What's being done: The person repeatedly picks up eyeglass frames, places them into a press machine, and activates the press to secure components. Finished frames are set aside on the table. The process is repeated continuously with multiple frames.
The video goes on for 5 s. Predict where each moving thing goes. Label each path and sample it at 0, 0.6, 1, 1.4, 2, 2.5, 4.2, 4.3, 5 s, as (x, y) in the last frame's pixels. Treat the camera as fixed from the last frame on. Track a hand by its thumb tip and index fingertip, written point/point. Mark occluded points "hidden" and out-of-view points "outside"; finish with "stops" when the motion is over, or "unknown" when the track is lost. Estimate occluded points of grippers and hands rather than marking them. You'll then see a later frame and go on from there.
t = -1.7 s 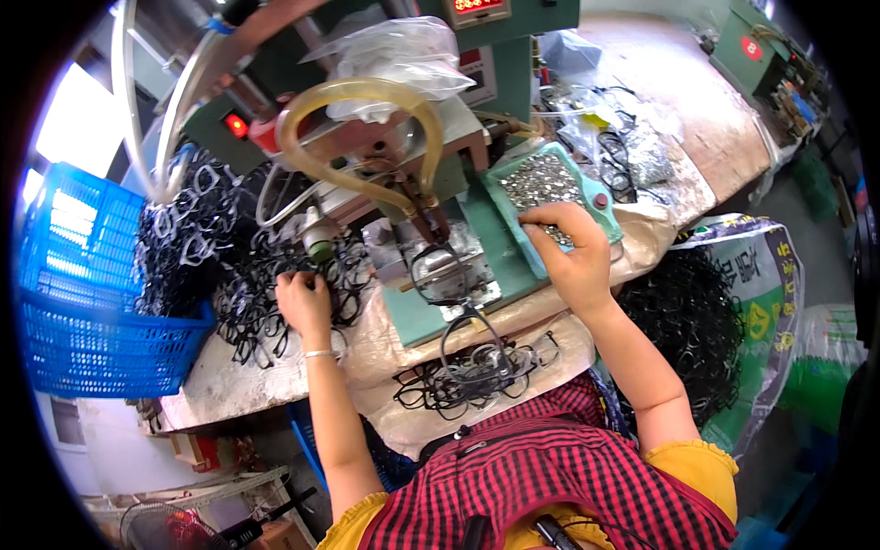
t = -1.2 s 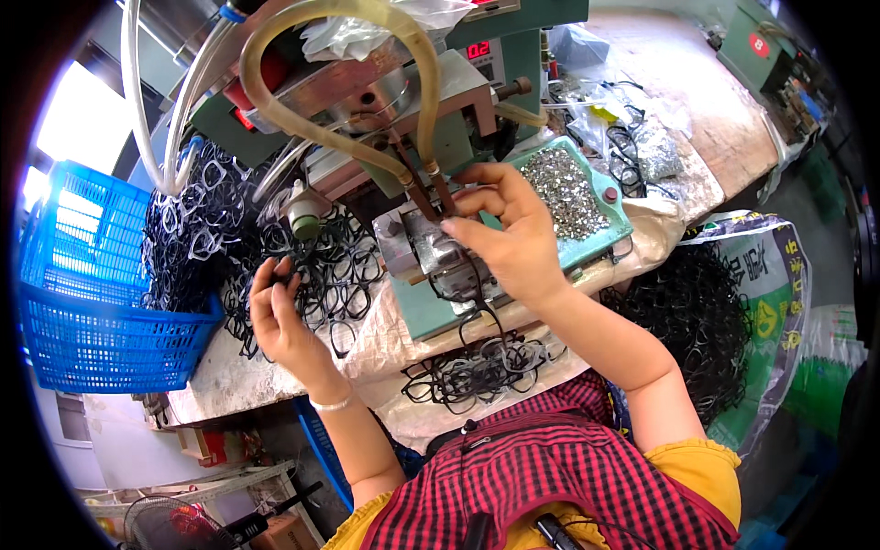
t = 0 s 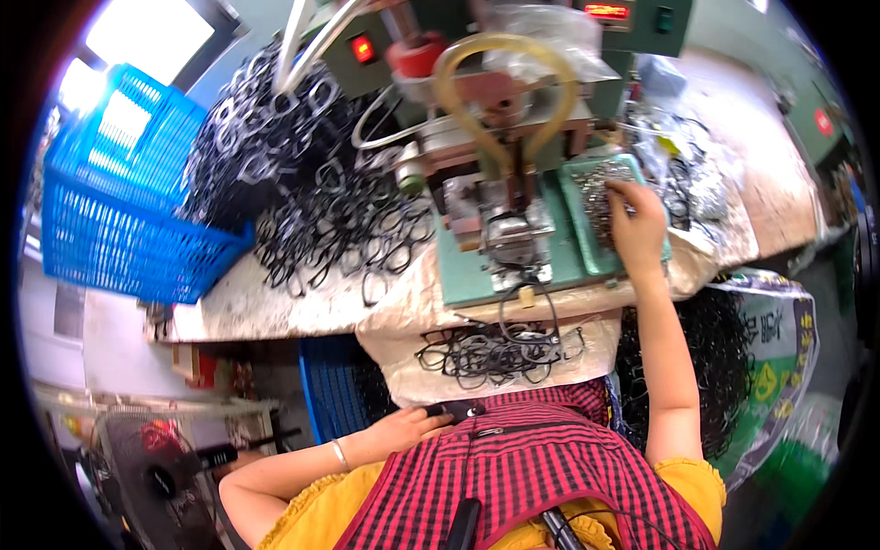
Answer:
black eyeglass frame: (377, 272) (377, 272) (363, 276) (317, 266) (523, 261) (513, 290) (513, 290) (513, 290) hidden
black eyeglass frame: hidden hidden hidden hidden hidden hidden (406, 247) (431, 273) (518, 276)
left hand: (431, 432)/(458, 420) (462, 434)/(472, 418) (376, 310)/(371, 312) (320, 254)/(325, 261) (561, 332)/(536, 320) (473, 343)/(462, 317) (430, 240)/(442, 234) (461, 257)/(472, 255) (497, 318)/(496, 299)
right hand: (613, 192)/(609, 184) (618, 207)/(616, 196) (542, 198)/(547, 172) (519, 204)/(539, 156) (607, 215)/(614, 202) (647, 207)/(643, 199) (533, 221)/(538, 180) (539, 224)/(539, 186) (606, 193)/(607, 184)

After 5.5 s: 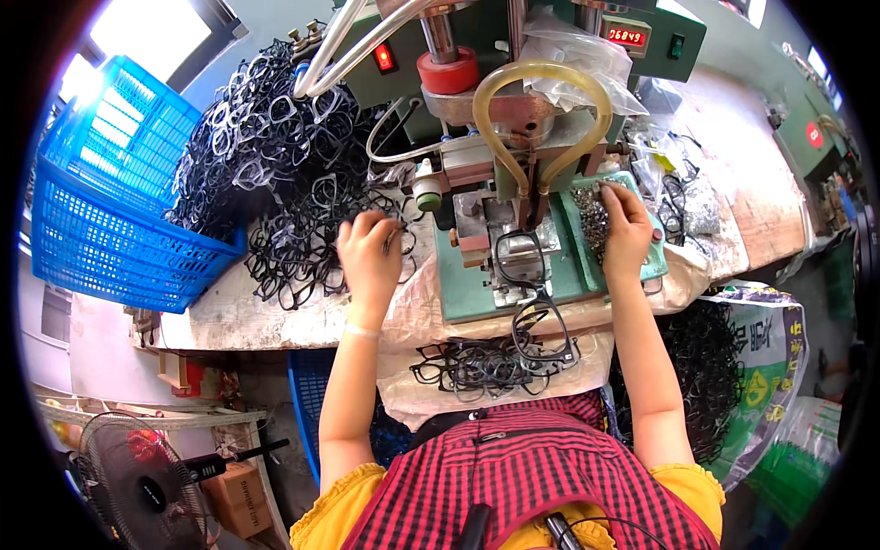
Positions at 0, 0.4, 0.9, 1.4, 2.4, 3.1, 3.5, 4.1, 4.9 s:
clear eyeglass frame: hidden (379, 214) (372, 240) (530, 306) (530, 298) (530, 298) (530, 298) hidden hidden
black eyeglass frame: hidden hidden hidden hidden hidden (368, 225) (379, 266) (534, 293) (532, 294)
small bunch of eyeglass frames: (495, 364) (495, 364) (495, 364) (495, 364) (495, 364) (495, 364) (495, 364) (495, 364) (536, 363)
left hand: (395, 237)/(396, 230) (382, 217)/(378, 217) (362, 240)/(368, 236) (530, 317)/(540, 302) (310, 241)/(305, 238) (356, 217)/(360, 203) (370, 242)/(360, 216) (527, 248)/(549, 271) (519, 375)/(487, 333)
right hand: (606, 192)/(604, 186) (617, 221)/(619, 211) (541, 224)/(559, 192) (586, 217)/(588, 197) (610, 213)/(610, 209) (582, 227)/(583, 213) (538, 227)/(556, 189) (608, 231)/(615, 219) (618, 224)/(616, 215)

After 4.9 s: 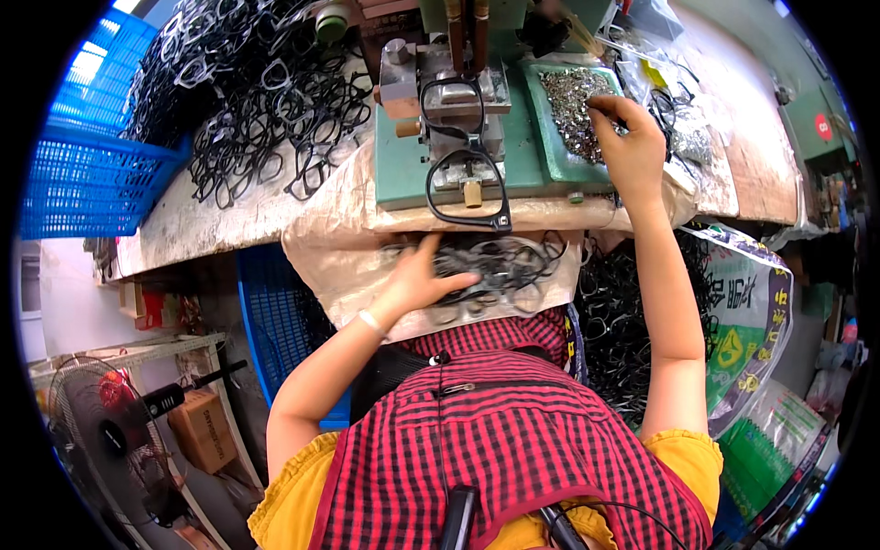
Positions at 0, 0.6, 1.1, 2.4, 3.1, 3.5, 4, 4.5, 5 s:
clear eyeglass frame: hidden hidden hidden hidden hidden hidden (260, 97) (462, 160) (466, 166)
small bunch of eyeglass frames: (488, 268) (524, 306) hidden hidden hidden hidden hidden hidden hidden
left hand: (469, 281)/(437, 233) (479, 314)/(510, 296) (331, 147)/(331, 146) (448, 187)/(474, 181) (279, 86)/(266, 86) (293, 110)/(289, 108) (251, 102)/(265, 83) (463, 174)/(480, 151) (467, 182)/(480, 159)
right hand: (595, 113)/(594, 103) (639, 171)/(640, 161) (500, 81)/(525, 45) (544, 82)/(549, 75) (576, 91)/(578, 85) (597, 137)/(600, 125) (487, 79)/(511, 44) (573, 121)/(581, 102) (559, 114)/(561, 105)

